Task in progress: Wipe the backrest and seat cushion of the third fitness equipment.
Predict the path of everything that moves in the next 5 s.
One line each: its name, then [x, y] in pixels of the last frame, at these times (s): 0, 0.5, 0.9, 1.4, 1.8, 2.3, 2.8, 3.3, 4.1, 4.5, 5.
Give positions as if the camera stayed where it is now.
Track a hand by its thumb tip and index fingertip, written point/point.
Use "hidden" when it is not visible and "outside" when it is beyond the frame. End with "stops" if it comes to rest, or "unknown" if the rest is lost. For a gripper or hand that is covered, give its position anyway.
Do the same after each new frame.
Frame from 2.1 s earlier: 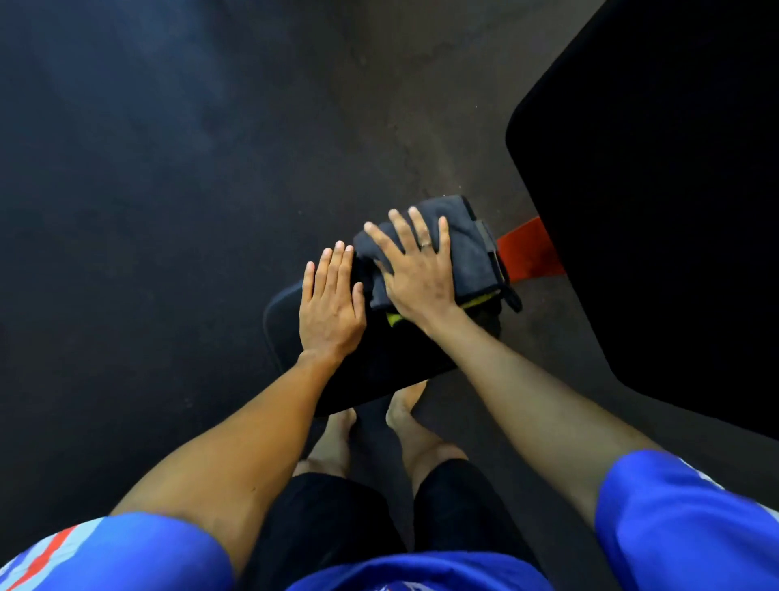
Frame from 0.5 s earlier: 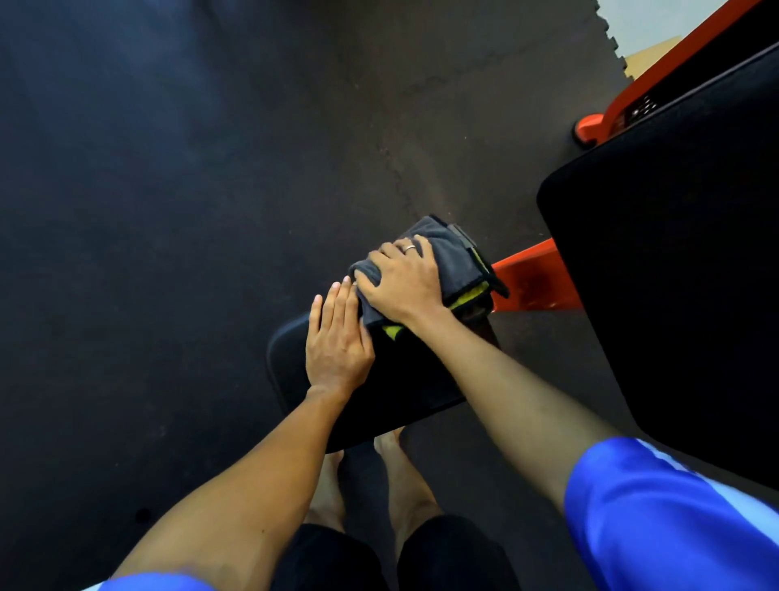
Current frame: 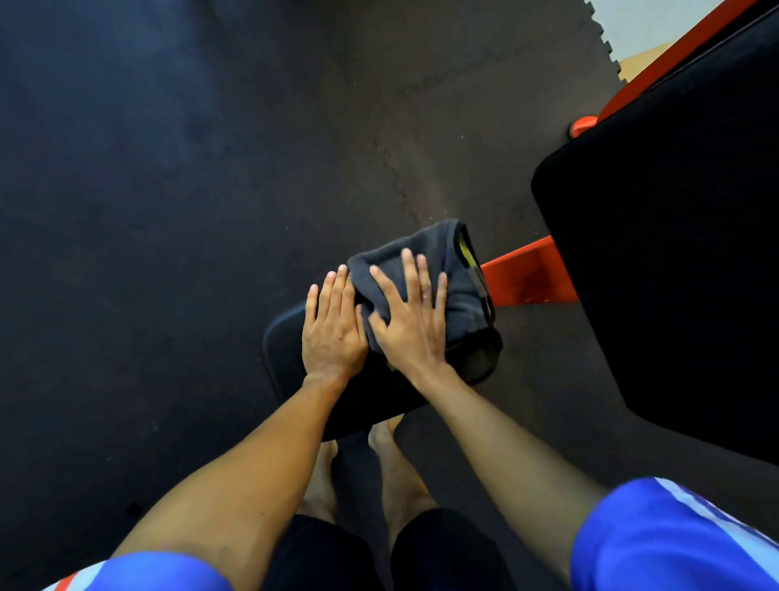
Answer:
grey and yellow cleaning cloth: [421, 283] [421, 283] [420, 286] [376, 304] [426, 275] [412, 276] [417, 302] [431, 332] [324, 315] [354, 341] [328, 313]
left hand: [354, 306]/[343, 276] [338, 317]/[323, 285] [324, 338]/[298, 307] [317, 346]/[288, 316] [316, 346]/[286, 314] [316, 346]/[286, 314] [317, 346]/[287, 315] [317, 345]/[285, 315] [303, 380]/[258, 374] [288, 388]/[262, 376] [286, 388]/[259, 377]
right hand: [373, 312]/[379, 271] [371, 305]/[377, 267] [374, 298]/[387, 256] [334, 325]/[330, 286] [370, 272]/[390, 258] [349, 275]/[376, 264] [385, 321]/[388, 276] [398, 346]/[393, 298] [284, 345]/[271, 307] [315, 378]/[293, 335] [259, 331]/[282, 306]

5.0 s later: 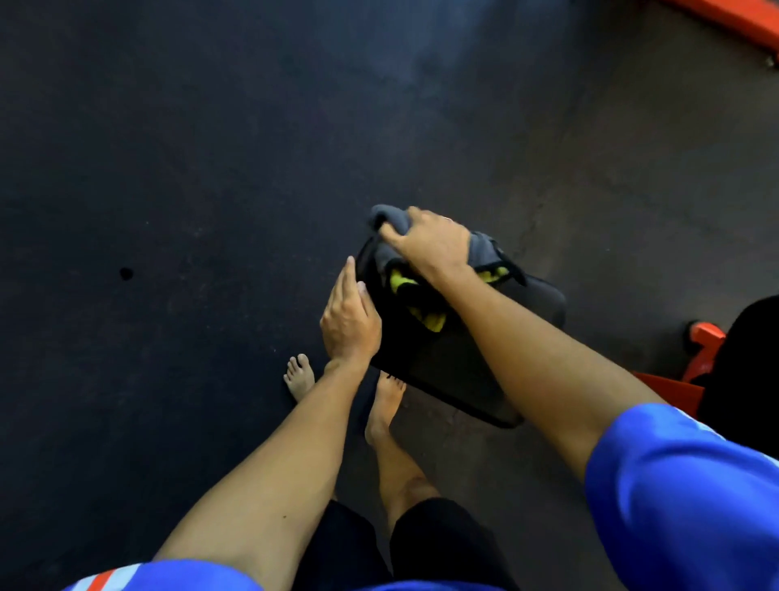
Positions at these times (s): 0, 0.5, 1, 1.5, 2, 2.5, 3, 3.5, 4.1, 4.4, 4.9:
grey and yellow cleaning cloth: [438, 266] [420, 266] [414, 289] [393, 285] [379, 303] [373, 345] [248, 352] [171, 160] outside outside outside
left hand: [361, 286]/[349, 260] [365, 288]/[350, 263] [340, 278]/[352, 269] [293, 302]/[305, 291] [286, 316]/[293, 300] [270, 355]/[278, 329] [210, 337]/[219, 331] [127, 78]/[125, 82] outside unknown
right hand: [384, 228]/[409, 229] [376, 247]/[396, 229] [367, 298]/[380, 255] [320, 310]/[338, 281] [316, 334]/[326, 304] [313, 350]/[326, 299] [219, 310]/[261, 295] [139, 65]/[249, 76] outside unknown

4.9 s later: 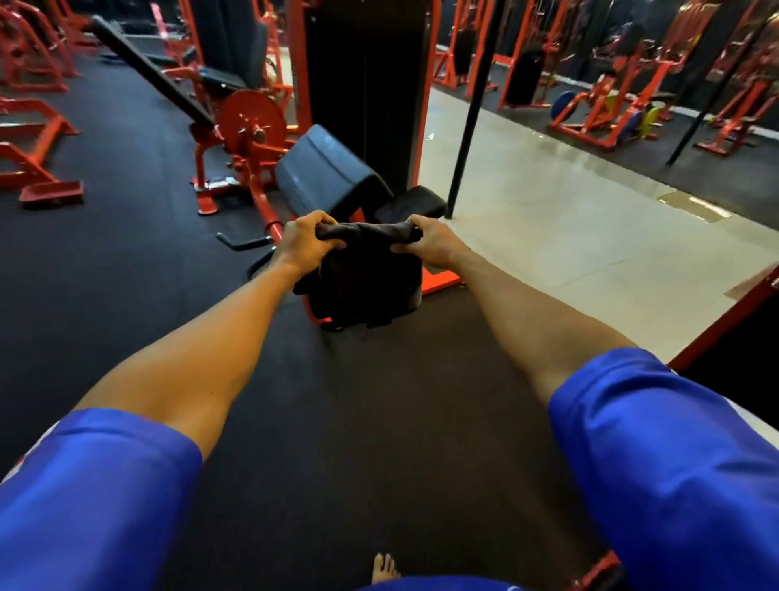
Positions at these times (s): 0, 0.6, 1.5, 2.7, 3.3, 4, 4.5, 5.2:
grey and yellow cleaning cloth: [365, 273] [414, 199] [448, 188] [445, 195] [438, 198] stops
left hand: [344, 244]/[337, 229] [404, 171]/[403, 162] [440, 172]/[437, 166] [431, 195]/[429, 193] [419, 201]/[413, 202] [414, 200]/[408, 195] stops
right hand: [395, 248]/[406, 238] [442, 184]/[453, 181] [465, 177]/[471, 179] [448, 182]/[449, 183] [430, 190]/[430, 185] [425, 196]/[426, 191] [425, 189]/[432, 193] [427, 195]/[436, 196]

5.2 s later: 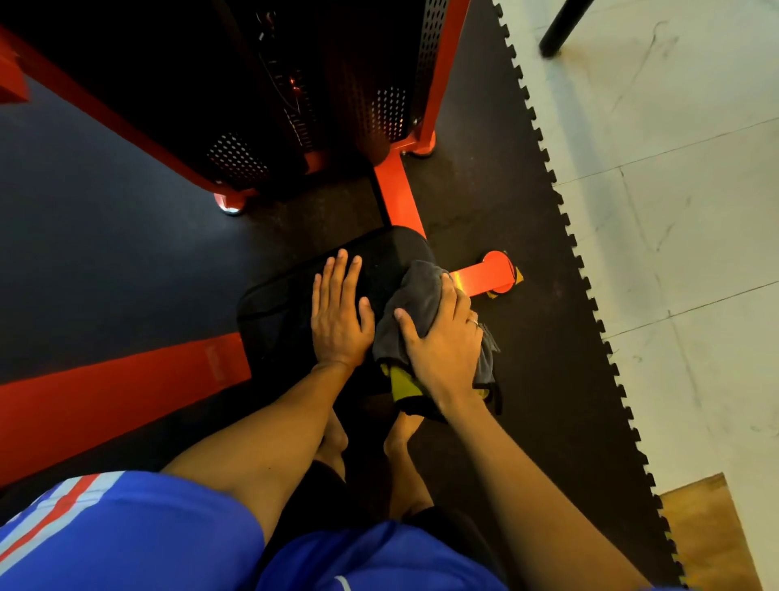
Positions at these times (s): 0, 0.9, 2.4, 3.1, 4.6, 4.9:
grey and yellow cleaning cloth: [432, 335] [421, 289] [414, 374] [379, 382] [400, 374] [402, 331]
left hand: [358, 294]/[348, 259] [364, 301]/[351, 257] [360, 297]/[351, 260] [352, 315]/[347, 275] [333, 307]/[321, 270] [328, 304]/[317, 267]
right hand: [403, 298]/[445, 274] [387, 247]/[419, 219] [410, 351]/[453, 346] [392, 370]/[438, 379] [348, 373]/[369, 332] [359, 306]/[352, 270]

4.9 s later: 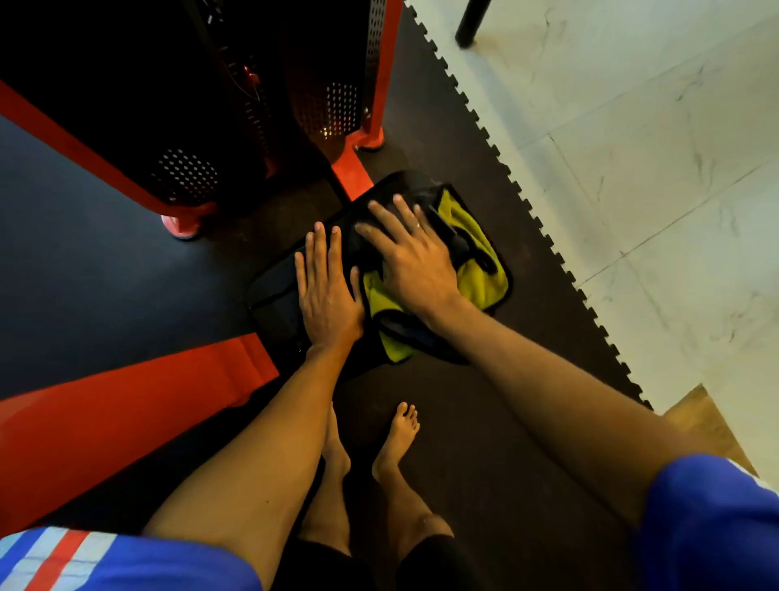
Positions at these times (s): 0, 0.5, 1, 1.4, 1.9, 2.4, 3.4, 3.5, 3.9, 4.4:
grey and yellow cleaning cloth: [435, 274] [432, 267] [428, 237] [416, 223] [387, 226] [388, 224] [404, 234] [399, 245] [421, 268] [417, 297]
left hand: [348, 268]/[328, 231] [344, 270]/[327, 234] [346, 275]/[326, 232] [347, 274]/[324, 236] [343, 279]/[308, 240] [326, 279]/[293, 248] [327, 316]/[294, 297] [327, 323]/[296, 302] [328, 332]/[297, 310] [324, 336]/[298, 313]
right hand: [386, 256]/[368, 224] [381, 255]/[359, 232] [375, 227]/[369, 183] [350, 210]/[350, 186] [317, 218]/[333, 207] [315, 224]/[316, 214] [356, 257]/[319, 228] [358, 292]/[320, 259] [373, 304]/[332, 273] [383, 366]/[346, 324]

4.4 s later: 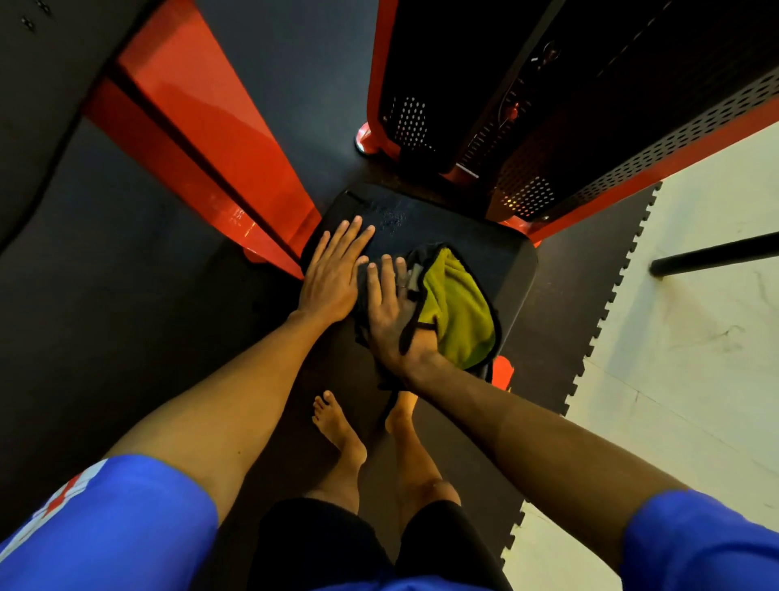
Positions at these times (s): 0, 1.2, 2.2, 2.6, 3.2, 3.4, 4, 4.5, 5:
grey and yellow cleaning cloth: [436, 313] [434, 226] [428, 222] [385, 213] [380, 211] [403, 220] [414, 223] [403, 217] [372, 220]
left hand: [360, 256]/[365, 227] [360, 233]/[328, 213] [356, 232]/[323, 214] [355, 246]/[322, 219] [355, 242]/[316, 221] [348, 238]/[318, 223] [351, 236]/[318, 222] [359, 263]/[318, 254] [359, 279]/[319, 268]
right hand: [361, 320]/[379, 267] [398, 203]/[398, 178] [391, 209]/[382, 170] [346, 209]/[340, 188] [327, 197]/[339, 194] [365, 190]/[387, 188] [386, 231]/[372, 194] [381, 246]/[347, 218] [345, 245]/[312, 224]

